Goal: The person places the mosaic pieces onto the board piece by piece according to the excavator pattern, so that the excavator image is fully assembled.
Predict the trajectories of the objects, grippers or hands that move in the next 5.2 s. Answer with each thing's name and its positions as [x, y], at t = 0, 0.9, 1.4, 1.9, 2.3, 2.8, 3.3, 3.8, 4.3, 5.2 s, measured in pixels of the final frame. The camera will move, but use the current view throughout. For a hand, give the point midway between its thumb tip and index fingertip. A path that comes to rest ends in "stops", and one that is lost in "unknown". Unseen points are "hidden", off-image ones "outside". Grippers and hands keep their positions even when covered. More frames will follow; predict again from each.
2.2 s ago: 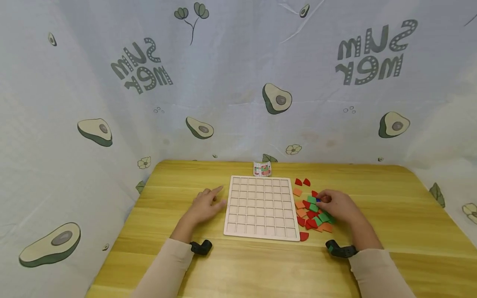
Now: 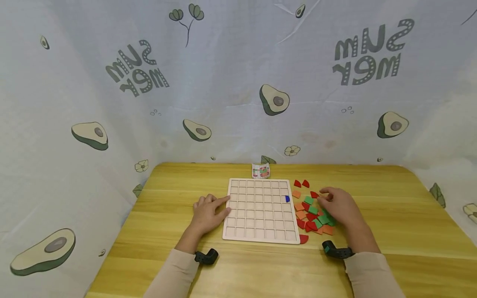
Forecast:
orange square tile: hidden [311, 198] [287, 206] stops
right hand: [327, 197] [318, 201] [296, 209] [297, 210] [315, 203] [317, 211] [319, 211] [319, 211] [319, 212] [314, 210]

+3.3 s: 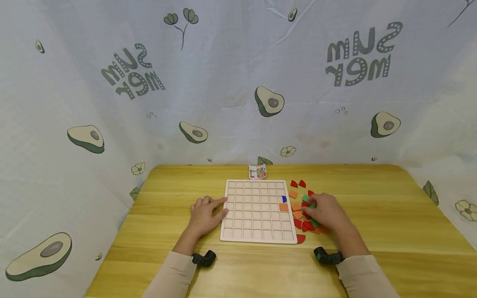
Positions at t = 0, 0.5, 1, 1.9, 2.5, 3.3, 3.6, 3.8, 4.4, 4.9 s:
red quarter-circle tile: [305, 204] [304, 204] [305, 205] [303, 202] [285, 216] stops
red quarter-circle tile: [308, 226] [308, 226] [308, 226] [308, 226] [308, 226] [308, 226] [306, 226] [306, 225] [304, 220] [287, 223]
right hand: [315, 211] [315, 211] [315, 211] [310, 210] [295, 221] [313, 218] [319, 227] [319, 230] [311, 227] [295, 229]

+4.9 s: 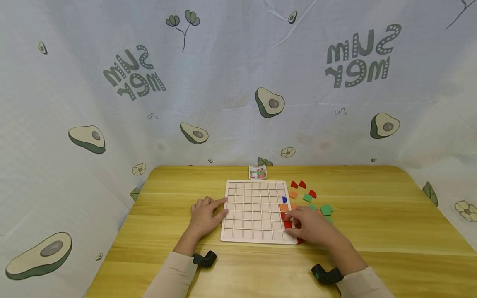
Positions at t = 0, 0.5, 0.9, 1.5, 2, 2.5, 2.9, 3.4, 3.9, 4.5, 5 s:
orange square tile: [324, 230] [324, 230] [324, 230] [324, 230] [324, 230] [324, 229] [324, 228] [326, 223] [313, 216] [278, 225] [277, 225]
right hand: [296, 230] [299, 229] [301, 229] [305, 225] [321, 218] [330, 228] [336, 232] [336, 226] [324, 221] [288, 230] [288, 229]

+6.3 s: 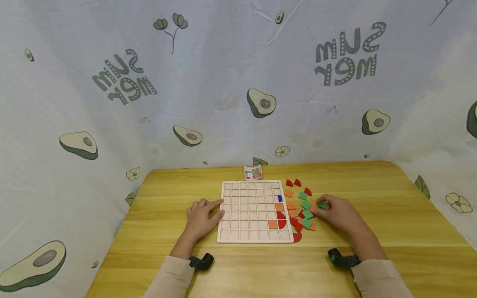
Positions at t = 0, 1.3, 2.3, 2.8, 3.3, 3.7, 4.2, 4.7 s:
orange square tile: [315, 209] [281, 216] [271, 215] stops
right hand: [325, 210] [292, 220] [283, 217] [299, 207] [316, 205] [304, 208] [303, 209] [315, 209]

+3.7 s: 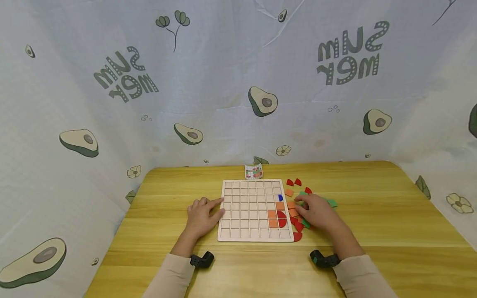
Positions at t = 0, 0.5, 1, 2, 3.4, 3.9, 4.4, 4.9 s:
green square tile: [307, 205] [308, 205] [309, 205] [302, 206] [271, 207] stops
right hand: [304, 208] [304, 208] [316, 209] [316, 211] [282, 211] stops

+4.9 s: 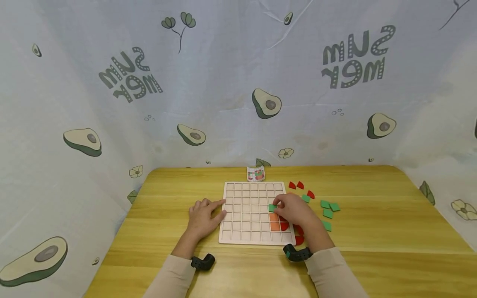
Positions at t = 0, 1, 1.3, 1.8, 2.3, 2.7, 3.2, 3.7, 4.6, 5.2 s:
green square tile: [306, 199] hidden hidden [306, 198] [304, 200] [284, 198] [272, 201] stops
right hand: [283, 211] [289, 204] [310, 199] [320, 203] [317, 205] [295, 202] [283, 205] [282, 209] [283, 206] [290, 200]

